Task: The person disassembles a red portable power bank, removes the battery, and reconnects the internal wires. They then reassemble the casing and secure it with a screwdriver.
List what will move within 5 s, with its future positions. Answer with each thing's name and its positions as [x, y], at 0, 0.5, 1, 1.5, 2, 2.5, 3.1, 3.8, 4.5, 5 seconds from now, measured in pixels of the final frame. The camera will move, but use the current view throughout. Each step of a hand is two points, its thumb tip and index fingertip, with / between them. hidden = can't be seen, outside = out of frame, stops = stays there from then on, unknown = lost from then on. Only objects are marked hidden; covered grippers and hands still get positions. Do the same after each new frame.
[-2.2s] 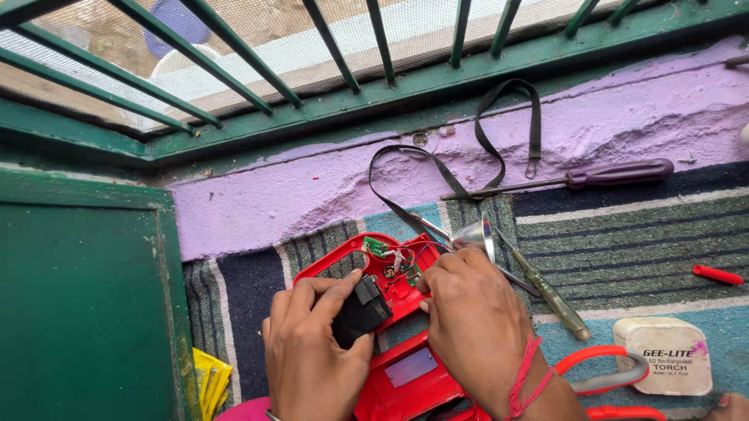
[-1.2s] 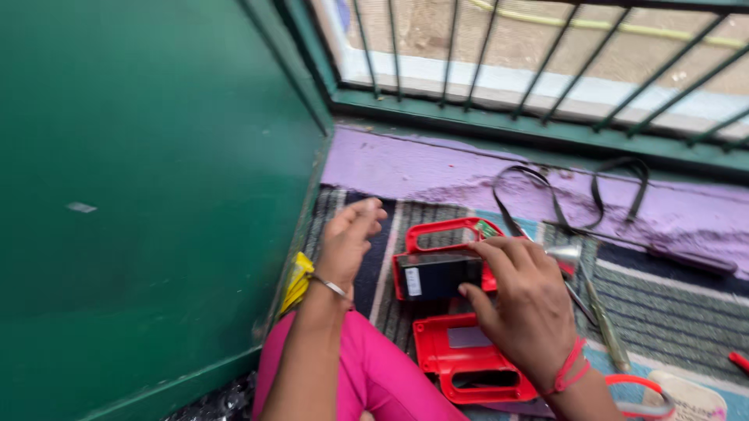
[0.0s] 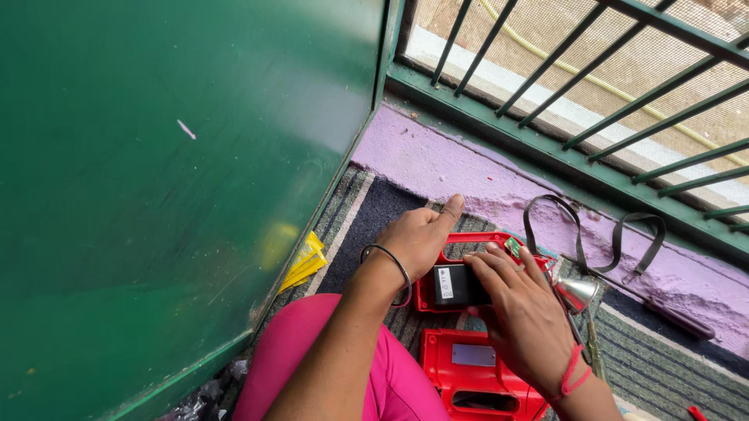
black rechargeable battery: [462, 284] [476, 280] [484, 285] [516, 280] [506, 270] [501, 267] [494, 261] [491, 272] [501, 285] [507, 276]
red casing half with circuit boards: [468, 257] [478, 255] [495, 267] [533, 267] [533, 267] [535, 271] [513, 260] stops
left hand: [460, 200]/[441, 243] [463, 275]/[450, 224] [481, 287]/[458, 227] [510, 304]/[533, 252] [502, 299]/[514, 251] [496, 293]/[504, 244] [484, 220]/[495, 238] [512, 271]/[507, 247] [525, 268]/[504, 256] [499, 300]/[513, 254]
right hand: [479, 308]/[467, 253] [494, 309]/[511, 238] [527, 314]/[528, 298] [561, 336]/[558, 293] [562, 318]/[542, 293] [592, 290]/[589, 274] [548, 309]/[530, 273] [544, 288]/[517, 281] [537, 284]/[525, 305] [584, 284]/[563, 277]

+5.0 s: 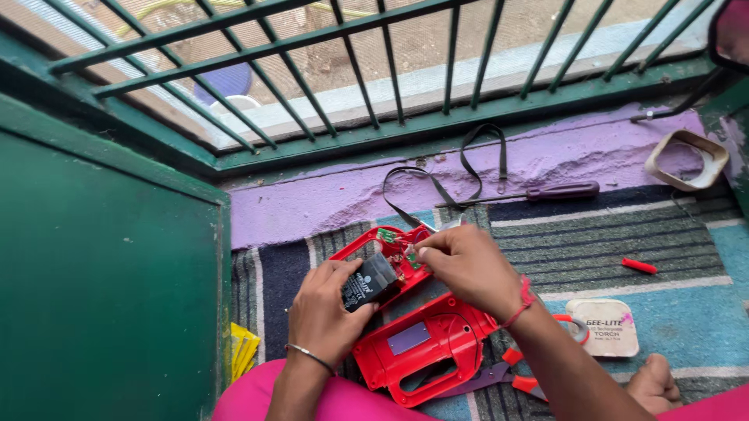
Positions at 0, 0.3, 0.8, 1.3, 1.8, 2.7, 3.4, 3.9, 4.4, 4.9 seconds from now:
black rechargeable battery: [366, 282] [370, 285] [367, 286] [365, 288] [363, 287] [355, 291] [359, 295] [358, 297] [352, 297] [353, 293]
left hand: [372, 305]/[359, 262] [366, 308]/[360, 267] [375, 315]/[361, 262] [361, 316]/[357, 265] [362, 316]/[355, 267] [363, 322]/[334, 259] [346, 329]/[336, 286] [343, 328]/[342, 280] [339, 326]/[338, 280] [345, 319]/[344, 270]
right hand: [421, 250]/[417, 249] [417, 251]/[416, 247] [414, 254]/[415, 248] [413, 265]/[413, 253] [412, 267]/[411, 254] [430, 270]/[433, 257] [421, 295]/[428, 278] [413, 290]/[425, 271] [426, 281]/[433, 255] [427, 283]/[431, 274]

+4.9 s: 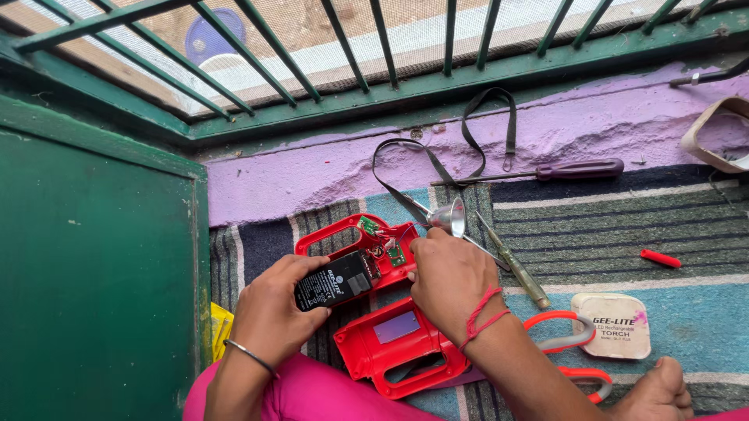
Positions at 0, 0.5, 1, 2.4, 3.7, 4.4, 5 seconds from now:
black rechargeable battery: [334, 282] [356, 277] [361, 273] hidden [344, 285] stops
red casing half with circuit boards: [369, 254] [373, 254] [373, 264] [381, 252] [330, 288] [294, 342] [294, 342]
red casing cover with LED panel: [401, 345] [401, 345] [401, 345] [401, 345] [401, 345] [425, 340] [437, 330]
left hand: [324, 310]/[324, 256] [387, 299]/[349, 229] [399, 291]/[347, 218] [351, 213]/[329, 187] [338, 325]/[319, 273] [386, 354]/[374, 329] outside/[387, 303]
right hand: [416, 273]/[421, 263] [415, 276]/[421, 269] [418, 282]/[423, 271] [417, 276]/[415, 261] [412, 283]/[420, 257] [469, 326]/[466, 279] [502, 317]/[474, 266]

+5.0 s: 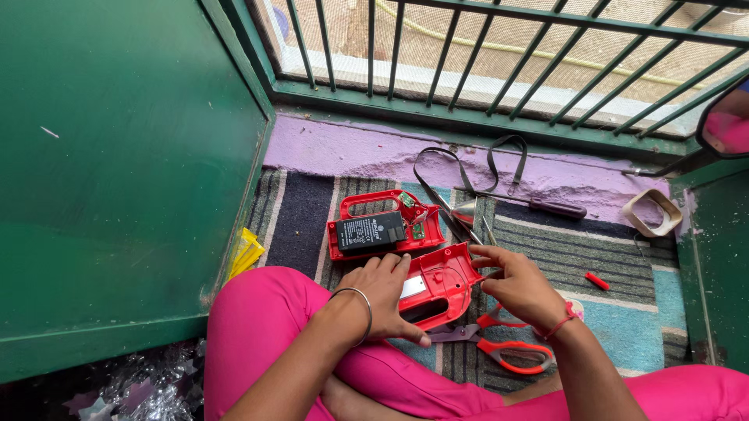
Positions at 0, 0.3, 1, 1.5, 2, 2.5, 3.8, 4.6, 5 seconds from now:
red casing cover with LED panel: [433, 287] [434, 274] [387, 223] [395, 226] [386, 229] [386, 226] [393, 219] [398, 241] [392, 261]
left hand: [423, 351]/[402, 254] [418, 316]/[406, 265] [375, 255]/[342, 182] [369, 267]/[352, 186] [369, 272]/[354, 193] [361, 279]/[356, 189] [379, 230]/[382, 191] [386, 254]/[353, 213] [375, 254]/[368, 225]
right hand: [485, 286]/[470, 247] [499, 282]/[477, 245] [411, 254]/[441, 203] [413, 252]/[451, 201] [407, 259]/[410, 199] [408, 256]/[409, 197] [408, 241]/[401, 185] [416, 268]/[438, 199] [424, 254]/[426, 230]

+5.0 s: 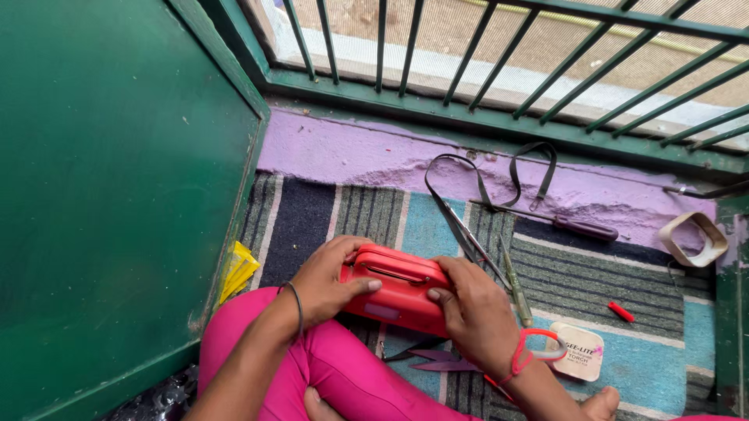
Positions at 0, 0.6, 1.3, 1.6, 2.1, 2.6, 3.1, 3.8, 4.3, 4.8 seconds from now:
red casing half with circuit boards: [398, 257] [414, 259] hidden hidden hidden hidden hidden hidden hidden hidden
red casing cover with LED panel: [398, 292] [414, 286] [405, 263] [403, 267] [421, 262] [422, 258] [405, 251] [412, 261] stops
silver cone reflector: [506, 295] [506, 295] [506, 295] [506, 295] [506, 295] [506, 295] [495, 291] [479, 285] hidden hidden
left hand: [379, 285]/[374, 247] [397, 213]/[379, 245] [378, 181]/[375, 219] [306, 177]/[347, 189] [361, 203]/[356, 216] [372, 203]/[363, 209] [437, 253]/[432, 245] [445, 259]/[432, 242] [452, 263]/[438, 245] [448, 278]/[439, 244]
right hand: [433, 289]/[437, 261] [439, 247]/[451, 263] [434, 220]/[445, 238] [421, 230]/[445, 210] [371, 226]/[387, 202] [393, 211]/[401, 195] [456, 236]/[456, 237] [503, 279]/[510, 282] [467, 282]/[453, 297] [461, 302]/[461, 278]

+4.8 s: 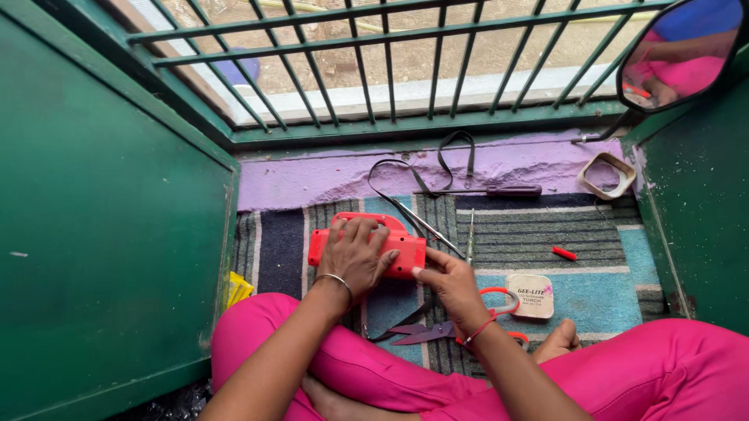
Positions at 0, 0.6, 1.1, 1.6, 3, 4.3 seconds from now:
red casing cover with LED panel: [367, 248] [364, 252] [374, 261] [377, 286] [376, 283] [375, 279]
translucent green screwdriver: [470, 243] [464, 250] [414, 223] [406, 240] [396, 245] [459, 247]
left hand: [395, 253]/[383, 229] [391, 253]/[365, 214] [399, 265]/[369, 223] [401, 298]/[382, 245] [405, 289]/[378, 244] [396, 283]/[377, 237]
right hand: [416, 272]/[415, 254] [456, 270]/[481, 271] [417, 226]/[422, 213] [408, 240]/[412, 231] [401, 245]/[411, 236] [468, 246]/[478, 252]

